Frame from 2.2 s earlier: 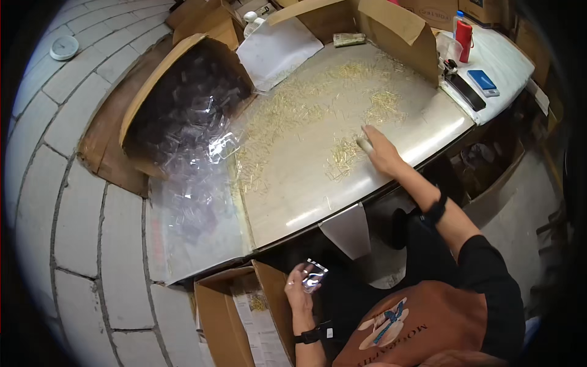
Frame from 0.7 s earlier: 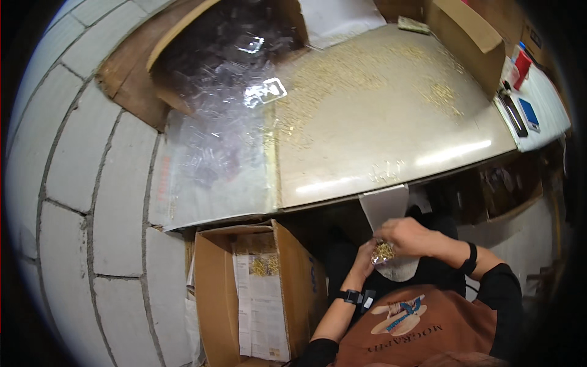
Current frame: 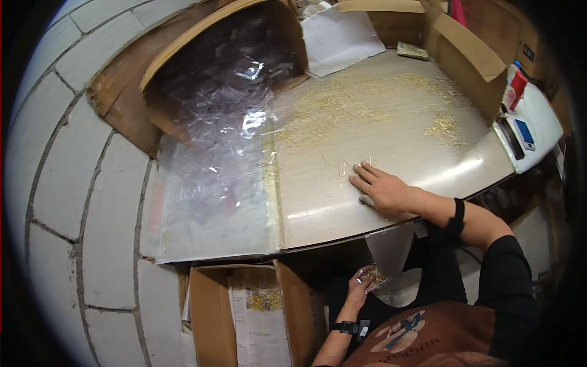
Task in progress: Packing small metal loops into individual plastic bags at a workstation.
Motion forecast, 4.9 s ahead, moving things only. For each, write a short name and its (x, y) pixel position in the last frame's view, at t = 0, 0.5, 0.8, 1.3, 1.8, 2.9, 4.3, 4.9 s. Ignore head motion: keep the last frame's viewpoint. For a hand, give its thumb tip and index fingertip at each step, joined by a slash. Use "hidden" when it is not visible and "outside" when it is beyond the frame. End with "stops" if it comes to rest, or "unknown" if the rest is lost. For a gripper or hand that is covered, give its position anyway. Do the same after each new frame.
clear plastic blister pack: (371, 278) (382, 282) (389, 277) (383, 291) (384, 284) (386, 286) (363, 286) (293, 311)
bunch of gold metal loops: (373, 276) (382, 280) (389, 276) (383, 290) (380, 285) (384, 284) (359, 284) (293, 308)
left hand: (373, 276)/(373, 267) (366, 267)/(378, 268) (376, 264)/(387, 261) (369, 278)/(385, 278) (369, 272)/(380, 265) (371, 277)/(378, 267) (335, 274)/(358, 262) (268, 291)/(288, 280)
right hand: (363, 196)/(353, 178) (355, 192)/(352, 169) (386, 241)/(370, 219) (421, 277)/(414, 270) (392, 297)/(386, 280) (386, 293)/(383, 268) (375, 297)/(365, 275) (310, 318)/(288, 300)

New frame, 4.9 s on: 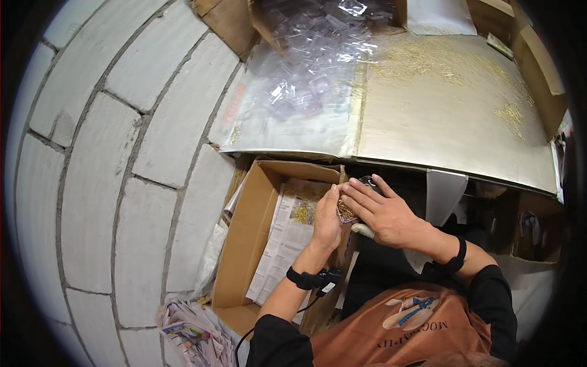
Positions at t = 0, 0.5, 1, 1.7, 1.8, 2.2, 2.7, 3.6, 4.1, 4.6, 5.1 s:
clear plastic blister pack: (349, 207) (298, 192) (285, 214) hidden hidden hidden (291, 204) stops
clear plastic blister pack: hidden hidden hidden hidden hidden (346, 69) (408, 126) (424, 235) (422, 238) (415, 244) (425, 229)
bunch of gold metal loops: (347, 209) (296, 192) (284, 213) hidden hidden hidden hidden hidden hidden hidden hidden
bunch of gold metal loops: hidden hidden hidden hidden hidden (461, 95) (462, 137) (438, 206) (422, 236) (415, 244) (425, 229)
left hand: (331, 187)/(351, 184) (278, 191)/(291, 185) (281, 220)/(282, 219) (300, 147)/(301, 145) (332, 115)/(331, 109) (348, 79)/(348, 72) (403, 111)/(403, 107) (416, 213)/(428, 220) (410, 221)/(422, 227) (412, 228)/(420, 232) (418, 206)/(427, 214)
right hand: (359, 225)/(347, 197) (349, 208)/(330, 180) (434, 217)/(428, 191) (444, 116)/(448, 109) (433, 78)/(439, 66) (446, 112)/(441, 95) (475, 131)/(479, 117) (432, 181)/(433, 161) (449, 235)/(442, 218) (436, 228)/(435, 217) (435, 220)/(435, 211)

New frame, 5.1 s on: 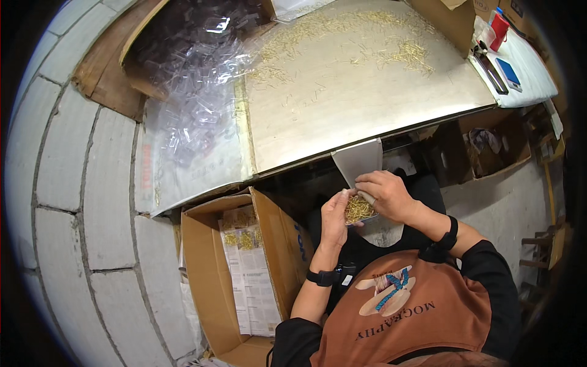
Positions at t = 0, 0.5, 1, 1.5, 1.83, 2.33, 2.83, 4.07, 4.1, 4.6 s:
clear plastic blister pack: (359, 208) (347, 203) (341, 222) (345, 218) (353, 216) (367, 210) (372, 209) (353, 206) stops
bunch of gold metal loops: (359, 208) (347, 204) (340, 223) (345, 220) (354, 216) (367, 211) (372, 207) (352, 207) stops
left hand: (341, 190)/(357, 192) (325, 190)/(345, 187) (330, 215)/(335, 210) (339, 212)/(339, 209) (352, 211)/(350, 205) (351, 200)/(361, 198) (353, 197)/(364, 195) (341, 194)/(350, 187) (341, 193)/(350, 187) (338, 187)/(344, 182)
right hand: (365, 195)/(360, 187) (358, 194)/(354, 189) (285, 98)/(283, 83) (333, 74)/(330, 64) (333, 126)/(322, 112) (349, 117)/(345, 100) (393, 201)/(379, 190) (372, 208)/(360, 199) (371, 207)/(359, 199) (369, 216)/(355, 194)

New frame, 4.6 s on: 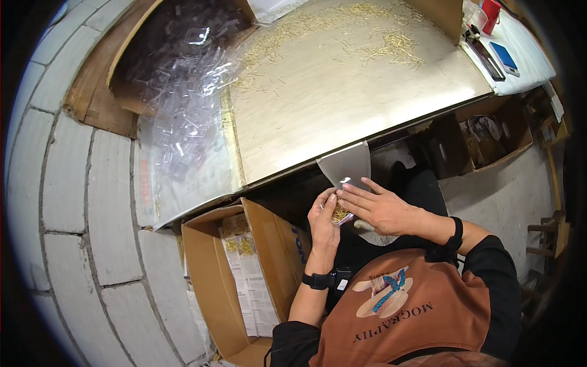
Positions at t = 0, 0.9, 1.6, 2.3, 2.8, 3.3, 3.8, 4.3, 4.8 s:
clear plastic blister pack: (343, 209) (321, 209) (242, 263) (232, 260) stops
clear plastic blister pack: hidden hidden hidden hidden hidden (227, 89) (260, 126) (337, 220) (368, 212)
bunch of gold metal loops: (340, 213) (321, 207) (246, 260) (249, 244) hidden hidden hidden hidden hidden
bunch of gold metal loops: hidden hidden hidden hidden hidden (298, 47) (349, 86) (333, 102) (363, 199)
left hand: (327, 193)/(333, 187) (292, 200)/(312, 193) (228, 268)/(234, 261) (249, 260)/(247, 260) (215, 201)/(217, 197) (238, 104)/(227, 96) (236, 121)/(249, 112) (321, 214)/(329, 210) (348, 195)/(366, 193)
right hand: (359, 221)/(343, 200) (332, 195)/(337, 199) (359, 178)/(357, 181) (358, 209)/(356, 209) (317, 64)/(319, 59) (292, 69)/(285, 55) (367, 79)/(355, 60) (323, 133)/(324, 110) (390, 183)/(367, 168)

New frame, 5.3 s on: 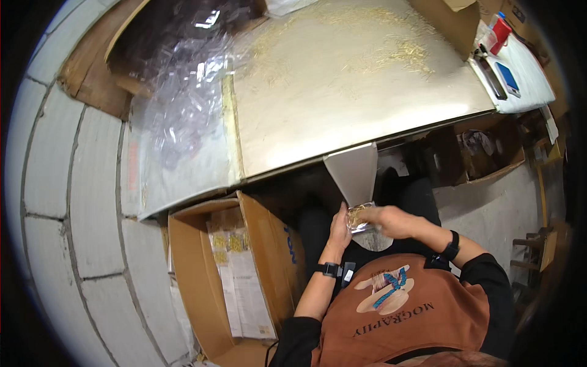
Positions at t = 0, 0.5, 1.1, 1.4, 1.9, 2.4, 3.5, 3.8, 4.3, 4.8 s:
clear plastic blister pack: (360, 217) (344, 226) (358, 217) (355, 216) (352, 228) (347, 221) (349, 214) (354, 215) (355, 218) (341, 207)
bunch of gold metal loops: (358, 217) (343, 226) (356, 216) (354, 220) (351, 228) (347, 221) (348, 215) (353, 215) (353, 221) (339, 210)
left hand: (342, 206)/(359, 206) (336, 218)/(341, 212) (343, 204)/(351, 200) (343, 200)/(352, 196) (335, 212)/(352, 215) (336, 206)/(344, 201) (335, 204)/(344, 199) (339, 202)/(346, 196) (344, 201)/(351, 198) (327, 197)/(334, 192)
right hand: (379, 224)/(359, 217) (353, 82)/(351, 66) (322, 137)/(315, 115) (361, 194)/(342, 175) (373, 225)/(368, 209) (367, 231)/(350, 203) (367, 221)/(359, 191) (356, 231)/(349, 197) (356, 215)/(348, 192) (354, 223)/(342, 199)

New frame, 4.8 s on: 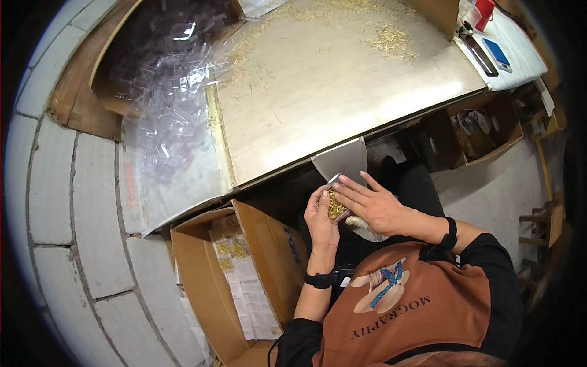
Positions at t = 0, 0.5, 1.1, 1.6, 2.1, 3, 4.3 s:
clear plastic blister pack: (338, 201) (343, 204) (346, 206) (319, 208) (251, 231) (227, 275) (227, 275)
bunch of gold metal loops: (336, 205) (342, 206) (344, 209) (319, 212) (250, 231) (227, 275) (227, 275)
bunch of gold metal loops: hidden (390, 42) (390, 42) (390, 42) (390, 42) (390, 42) (340, 70)
left hand: (322, 193)/(329, 187) (332, 197)/(335, 191) (331, 197)/(340, 192) (298, 203)/(310, 193) (218, 238)/(235, 225) (249, 283)/(249, 280) (232, 122)/(226, 109)
right hand: (352, 217)/(337, 193) (361, 197)/(359, 195) (360, 200)/(356, 192) (331, 224)/(314, 200) (324, 201)/(308, 189) (355, 195)/(335, 185) (340, 93)/(333, 71)

